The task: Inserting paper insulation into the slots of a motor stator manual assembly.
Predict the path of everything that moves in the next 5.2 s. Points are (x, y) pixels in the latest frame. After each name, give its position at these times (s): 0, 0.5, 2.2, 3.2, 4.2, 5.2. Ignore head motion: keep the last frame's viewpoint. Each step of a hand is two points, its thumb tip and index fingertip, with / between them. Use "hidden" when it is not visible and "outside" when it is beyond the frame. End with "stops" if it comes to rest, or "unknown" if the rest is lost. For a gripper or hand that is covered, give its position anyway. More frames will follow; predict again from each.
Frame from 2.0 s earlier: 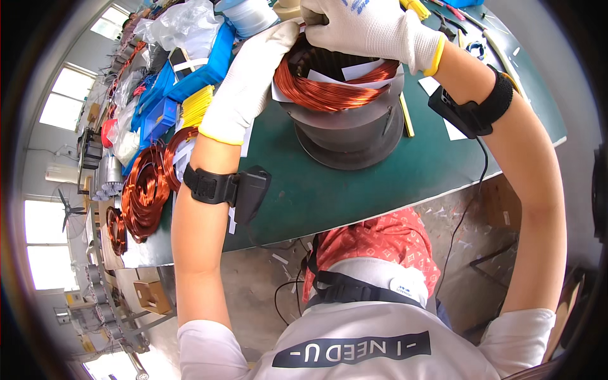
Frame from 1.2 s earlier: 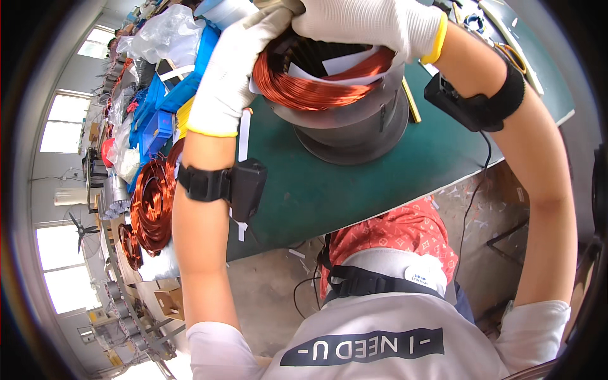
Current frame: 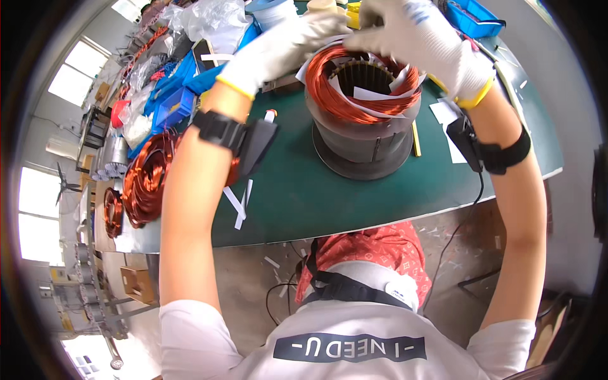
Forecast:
white insulation paper sheet: hidden hidden (457, 136) (460, 139) (410, 140) (359, 120)
left hand: (336, 25)/(350, 25) (348, 36)/(363, 39) outside (333, 106)/(309, 67) (308, 67)/(293, 48) (329, 71)/(321, 41)
right hand: (361, 40)/(375, 27) (363, 42)/(372, 39) (453, 155)/(454, 153) (476, 147)/(474, 131) (429, 161)/(430, 146) (385, 142)/(381, 120)

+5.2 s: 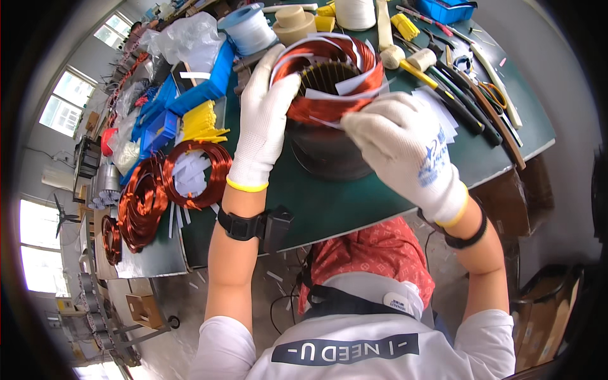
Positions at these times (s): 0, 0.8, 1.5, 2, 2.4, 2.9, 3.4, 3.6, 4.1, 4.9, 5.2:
white insulation paper sheet: (329, 123) (260, 113) (242, 124) (246, 109) (244, 121) (242, 112) (244, 111) (251, 101) (251, 102) (272, 91) (260, 96)
left hand: (295, 78)/(285, 51) (274, 76)/(273, 79) (261, 71)/(259, 78) (262, 67)/(261, 68) (252, 86)/(254, 92) (257, 75)/(257, 84) (255, 76)/(254, 85) (263, 64)/(261, 75) (262, 66)/(263, 75) (276, 60)/(270, 69) (263, 37)/(278, 41)
right hand: (359, 142)/(350, 120) (354, 59)/(321, 38) (339, 60)/(313, 44) (339, 59)/(316, 44) (343, 67)/(316, 46) (341, 67)/(313, 46) (343, 67)/(313, 47) (346, 65)/(316, 44) (342, 66)/(313, 45) (351, 60)/(317, 41) (332, 45)/(320, 24)

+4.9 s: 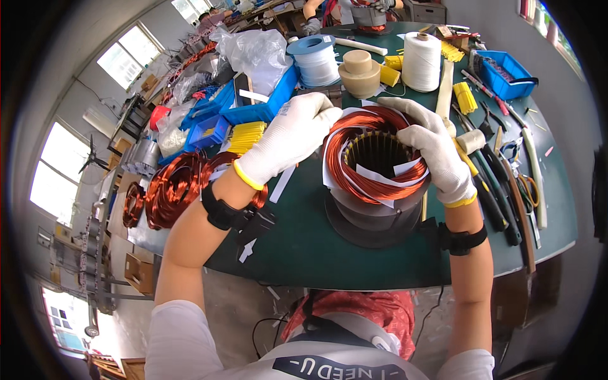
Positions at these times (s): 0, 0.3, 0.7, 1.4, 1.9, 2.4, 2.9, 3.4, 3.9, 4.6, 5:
white insulation paper sheet: (325, 142) (313, 144) (328, 148) (330, 149) (323, 135) (322, 140) (325, 145) (328, 145) (329, 148) (334, 151) (327, 149)
flat bamboo slot tool: (425, 203) (425, 203) (425, 203) (425, 203) (425, 203) (425, 203) (425, 203) (435, 218) (405, 142) (390, 93) (270, 76)
left hand: (337, 113)/(329, 118) (328, 89)/(343, 92) (357, 107)/(375, 102) (373, 110)/(384, 113) (331, 114)/(332, 116) (315, 94)/(327, 92) (362, 105)/(378, 108) (349, 109)/(372, 107) (343, 101)/(368, 105) (350, 104)/(372, 103) (351, 133)/(366, 124)
right hand: (404, 137)/(379, 105) (391, 118)/(386, 88) (377, 121)/(380, 116) (379, 117)/(389, 115) (368, 110)/(377, 102) (451, 92)/(452, 89) (436, 225)/(432, 222) (442, 236)/(434, 230) (402, 148)/(406, 130) (380, 94)/(379, 84) (292, 93)/(290, 85)

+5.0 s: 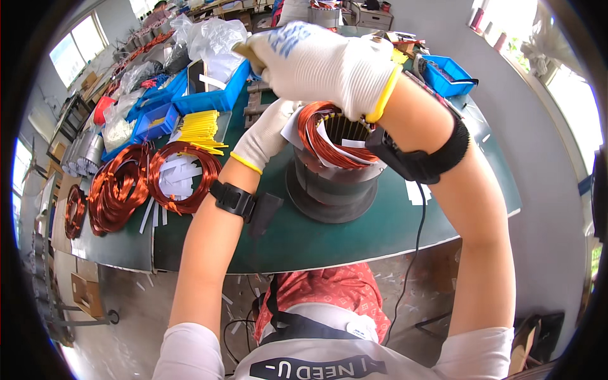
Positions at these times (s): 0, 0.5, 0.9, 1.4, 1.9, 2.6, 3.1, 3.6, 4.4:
white insulation paper sheet: (291, 131) (294, 131) (293, 132) (292, 132) (288, 131) (291, 124) (293, 114) (293, 116) (289, 124)
flat bamboo slot tool: (249, 53) (368, 62) (409, 131) (406, 118) (362, 54) (341, 90) hidden hidden (410, 109)
left hand: (317, 115)/(330, 107) (313, 91)/(332, 92) (318, 90)/(334, 95) (315, 92)/(331, 94) (317, 88)/(334, 93) (318, 85)/(331, 87) (326, 83)/(340, 86) (331, 83)/(343, 91) (322, 92)/(317, 88)
right hand: (273, 70)/(269, 64) (366, 60)/(363, 57) (401, 138)/(409, 126) (411, 130)/(413, 119) (365, 41)/(370, 40) (339, 99)/(340, 88) (351, 92)/(360, 95) (352, 92)/(359, 86) (410, 112)/(408, 96)

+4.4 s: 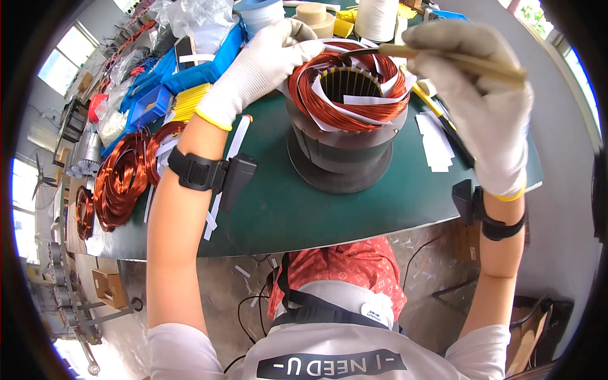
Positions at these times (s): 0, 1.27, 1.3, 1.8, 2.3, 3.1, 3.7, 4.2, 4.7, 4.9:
white insulation paper sheet: (284, 87) (281, 84) (283, 83) (281, 75) (277, 77) (282, 73) (276, 80) (248, 84) (243, 92) (242, 102)
flat bamboo slot tool: (427, 55) (314, 6) (313, 6) (330, 33) (337, 35) (355, 26) (369, 20) (375, 37) stops
left hand: (318, 47)/(312, 44) (319, 44)/(315, 47) (317, 44)/(313, 47) (315, 33)/(337, 36) (306, 34)/(324, 45) (314, 34)/(332, 40) (316, 45)/(312, 32) (236, 78)/(239, 74) (259, 68)/(265, 69) (266, 68)/(271, 68)
right hand: (427, 61)/(423, 41) outside outside (345, 54)/(360, 38) (344, 41)/(355, 35) (353, 41)/(365, 36) (369, 21)/(369, 8) (365, 59)/(352, 42) (369, 58)/(359, 51) (370, 59)/(356, 48)

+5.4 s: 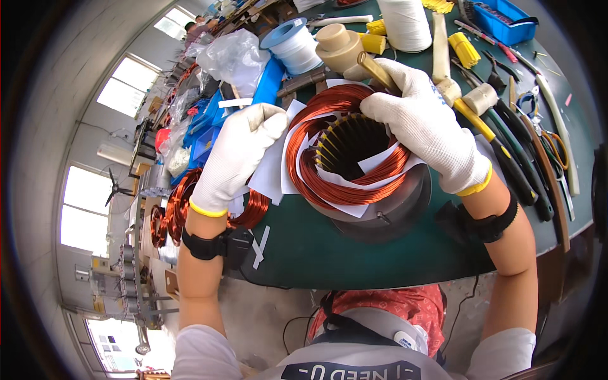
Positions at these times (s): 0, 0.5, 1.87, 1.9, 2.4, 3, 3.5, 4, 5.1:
white insulation paper sheet: (269, 171) (262, 168) (266, 167) (267, 166) (273, 171) (280, 162) (278, 149) (281, 145) (291, 135)
flat bamboo slot tool: (380, 74) (363, 66) (348, 72) (346, 72) (318, 57) (341, 56) (347, 57) (345, 58) (351, 55)
left hand: (283, 119)/(285, 120) (286, 108)/(283, 114) (279, 119)/(284, 124) (280, 119)/(284, 124) (278, 121)/(284, 124) (289, 115)/(293, 120) (297, 108)/(297, 112) (304, 99)/(303, 101) (315, 93)/(314, 99)
right hand: (369, 100)/(355, 87) (352, 97)/(344, 80) (357, 108)/(315, 81) (355, 105)/(314, 82) (314, 105)/(305, 99) (332, 96)/(325, 89) (335, 90)/(331, 91) (332, 90)/(324, 90) (328, 80)/(322, 75)

